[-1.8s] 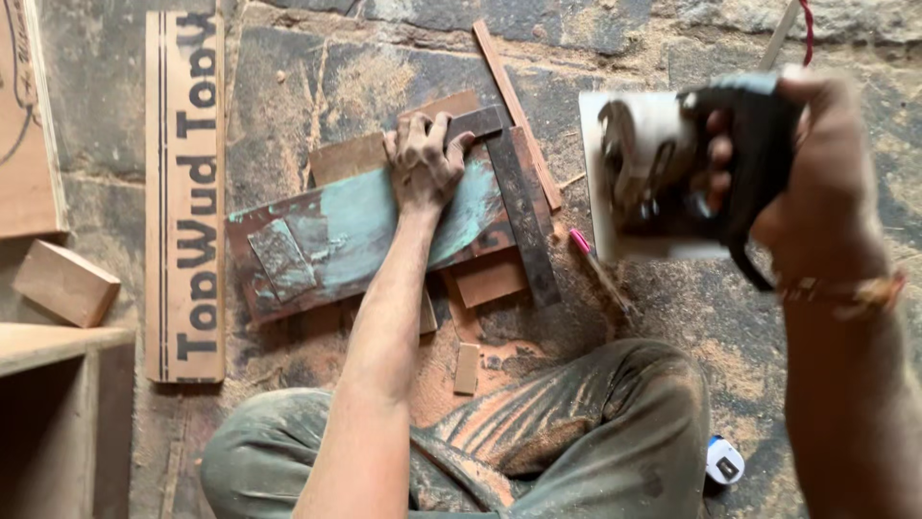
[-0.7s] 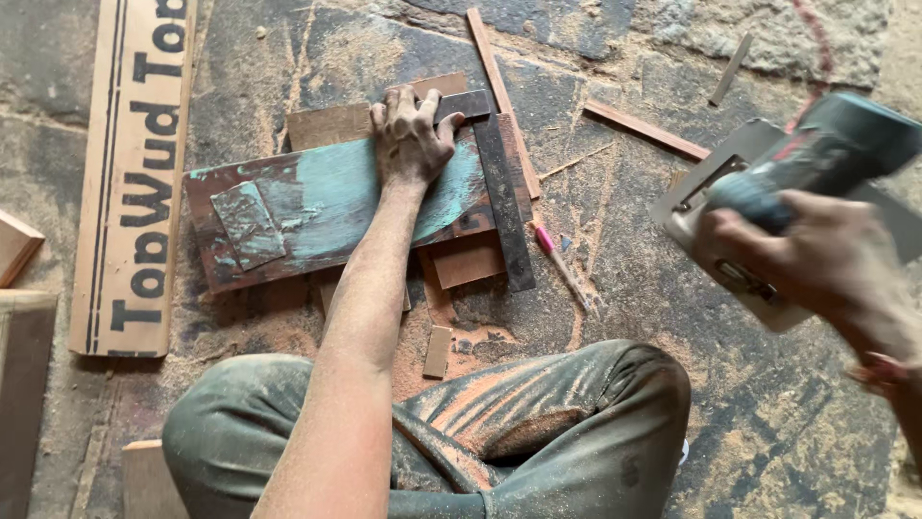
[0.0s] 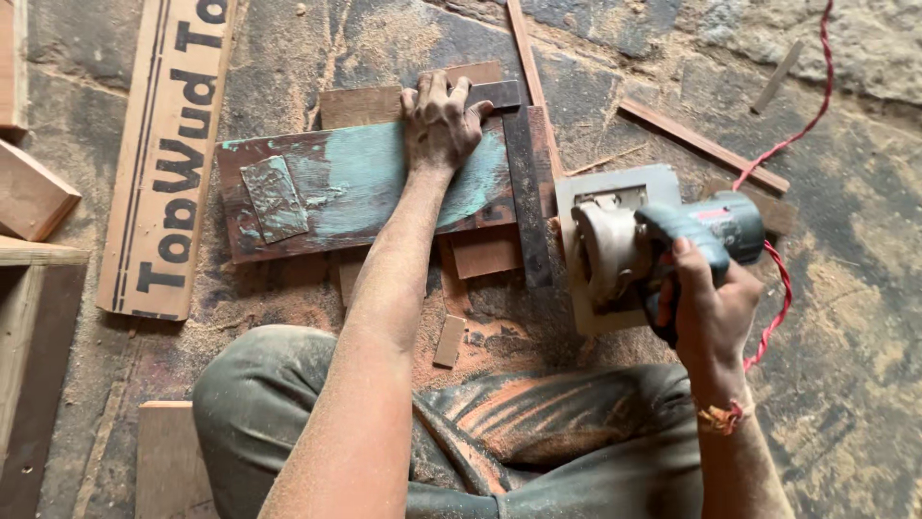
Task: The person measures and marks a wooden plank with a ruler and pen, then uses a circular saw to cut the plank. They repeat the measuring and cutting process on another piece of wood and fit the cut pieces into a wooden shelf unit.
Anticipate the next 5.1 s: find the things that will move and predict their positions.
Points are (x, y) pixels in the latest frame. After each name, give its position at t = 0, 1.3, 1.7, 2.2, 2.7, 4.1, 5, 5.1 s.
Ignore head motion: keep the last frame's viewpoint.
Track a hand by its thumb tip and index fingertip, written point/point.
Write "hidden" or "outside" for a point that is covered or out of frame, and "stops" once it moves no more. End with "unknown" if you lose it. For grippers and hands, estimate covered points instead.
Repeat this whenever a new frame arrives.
circular saw with red cord: (651, 245) (626, 239) (626, 235) (628, 228) (666, 230) (636, 216) (628, 159) (628, 154)
right hand: (687, 245)/(671, 266) (667, 241)/(651, 265) (667, 235)/(648, 256) (666, 229)/(649, 250) (708, 242)/(688, 261) (665, 213)/(648, 243) (658, 138)/(643, 174) (657, 130)/(641, 168)

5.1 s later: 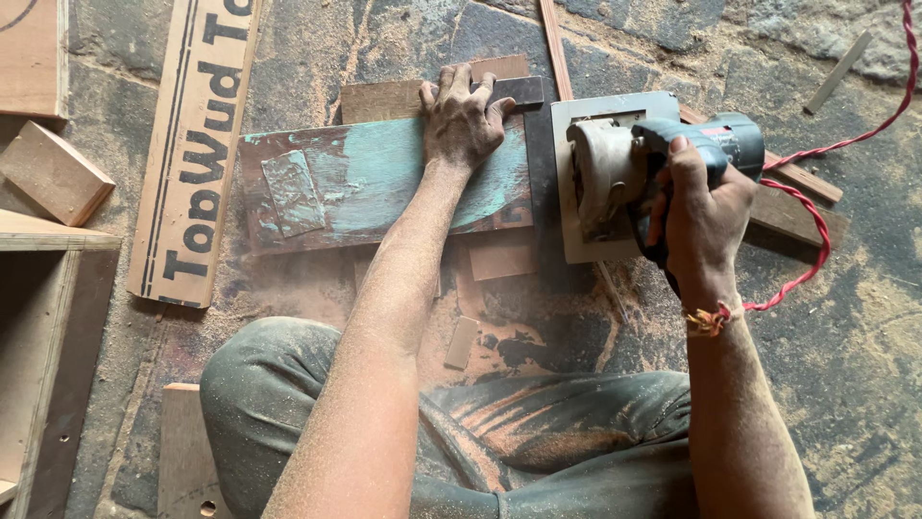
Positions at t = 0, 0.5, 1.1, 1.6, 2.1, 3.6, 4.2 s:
circular saw with red cord: (648, 169) (646, 136) (633, 47) outside outside stops
dark metal try square: (540, 159) (541, 161) (539, 166) (537, 171) (528, 180) (538, 172) (542, 161)
right hand: (681, 145)/(663, 183) (680, 95)/(662, 137) outside/(656, 20) outside (870, 18)/(864, 35) unknown

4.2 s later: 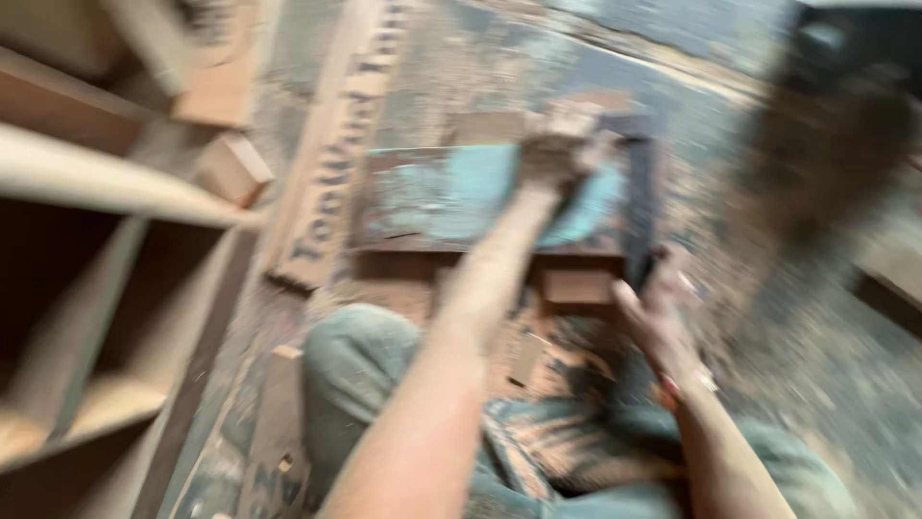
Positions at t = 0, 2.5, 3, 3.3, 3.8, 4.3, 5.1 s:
reddish-brown plank with teal paint: (504, 198) (538, 170) stops
dark metal try square: (640, 195) (658, 200) stops
pen with pink cap: hidden hidden (318, 429) (245, 384) (242, 328) (308, 210) hidden
blue and white tape measure: hidden hidden (304, 413) (259, 380) (250, 326) (245, 208) hidden
left hand: (610, 139)/(592, 107) (476, 488)/(512, 451) (305, 429)/(307, 395) (268, 387)/(264, 370) (223, 348)/(226, 341) (136, 391)/(135, 384) (118, 410)/(116, 403)

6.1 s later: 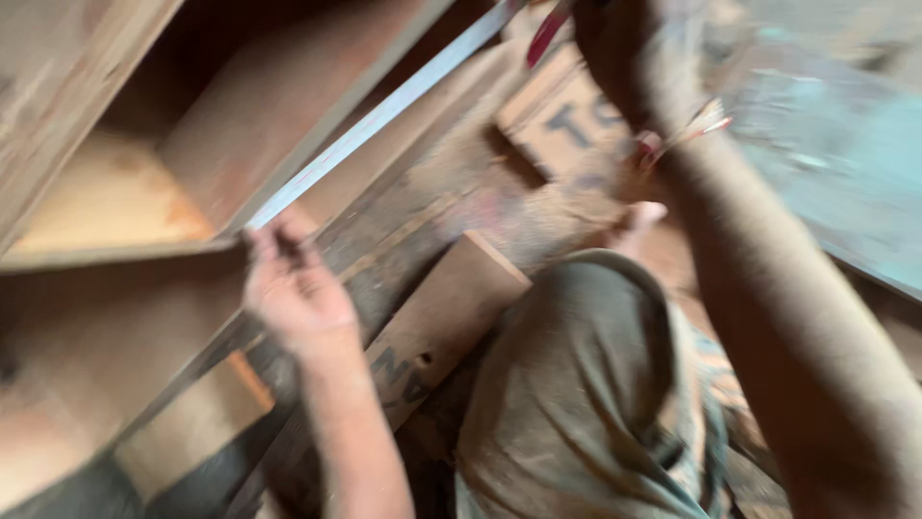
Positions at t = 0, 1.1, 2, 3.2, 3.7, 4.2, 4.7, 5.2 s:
reddish-brown plank with teal paint: (836, 166) (900, 196) (838, 224) stops
pen with pink cap: (549, 32) outside outside outside outside (910, 297) (878, 281) (870, 284)
blue and white tape measure: hidden (688, 130) (835, 81) (633, 129) (600, 148) (599, 158) stops
left hand: (249, 235)/(256, 217) (748, 132)/(744, 132) outside/(911, 85) (681, 156)/(669, 152) (647, 164)/(646, 153) stops
right hand: (563, 44)/outside outside outside outside outside (835, 242)/(834, 233) (797, 225)/(803, 226) (791, 230)/(798, 229)

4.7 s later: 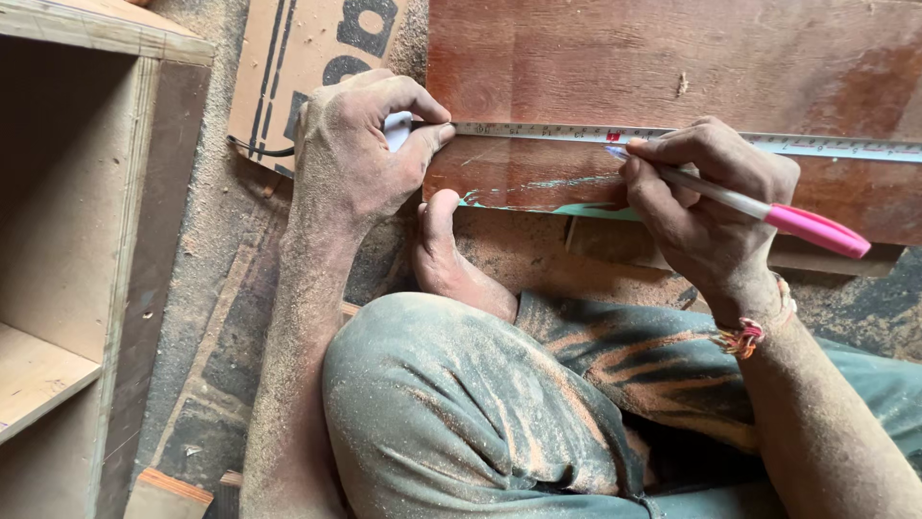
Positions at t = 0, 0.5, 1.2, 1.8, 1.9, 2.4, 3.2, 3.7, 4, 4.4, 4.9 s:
reddish-brown plank with teal paint: (691, 101) (691, 101) (691, 101) (691, 101) (691, 101) (691, 101) (691, 101) (753, 78) (880, 125) outside (745, 65)
pen with pink cap: (738, 202) (730, 205) (727, 206) (731, 207) (730, 203) (851, 194) outside outside outside outside outside
blue and white tape measure: (398, 130) (397, 130) (395, 128) (395, 128) (395, 129) (396, 115) (268, 180) (283, 189) stops
left hand: (447, 127)/(437, 114) (446, 130)/(437, 114) (447, 128)/(437, 116) (446, 130)/(436, 117) (446, 129)/(436, 116) (445, 125)/(439, 110) (423, 147)/(374, 91) (705, 144)/(707, 159) (849, 263)/(815, 199) outside (758, 33)/(711, 3)
right hand: (633, 150)/(640, 149) (630, 156)/(637, 152) (627, 159)/(631, 146) (628, 159)/(630, 145) (632, 160)/(634, 147) (739, 124)/(734, 119) outside outside outside outside outside

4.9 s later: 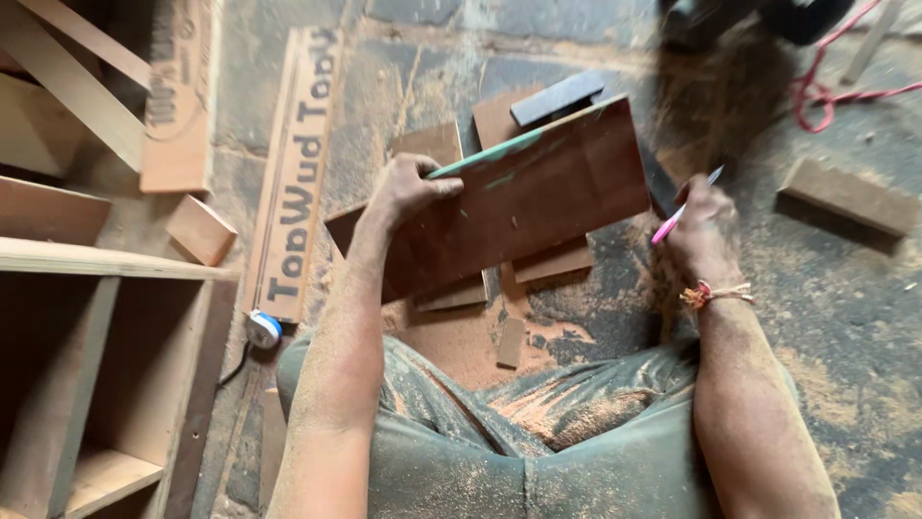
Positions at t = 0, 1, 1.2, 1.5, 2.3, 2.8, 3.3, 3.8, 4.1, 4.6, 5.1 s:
reddish-brown plank with teal paint: (493, 199) (505, 210) (503, 213) (531, 205) (531, 212) stops
dark metal try square: (648, 161) (654, 90) (665, 79) (589, 123) (558, 192) (563, 204) stops
pen with pink cap: (686, 206) (705, 156) (708, 174) (640, 212) (584, 286) (645, 235) (607, 206) (599, 161) (611, 156) (600, 185) (678, 175)
left hand: (458, 188)/(444, 185) (458, 196)/(416, 159) (428, 213)/(351, 189) (444, 190)/(375, 169) (525, 156)/(502, 137) stops
right hand: (675, 212)/(687, 199) (690, 163)/(707, 146) (680, 177)/(703, 159) (616, 216)/(637, 193) (559, 285)/(587, 275) (622, 204)/(614, 191) (583, 194)/(586, 185) (591, 188)/(588, 198) (582, 141)/(584, 151) (596, 204)/(592, 216) (658, 153)/(670, 159)

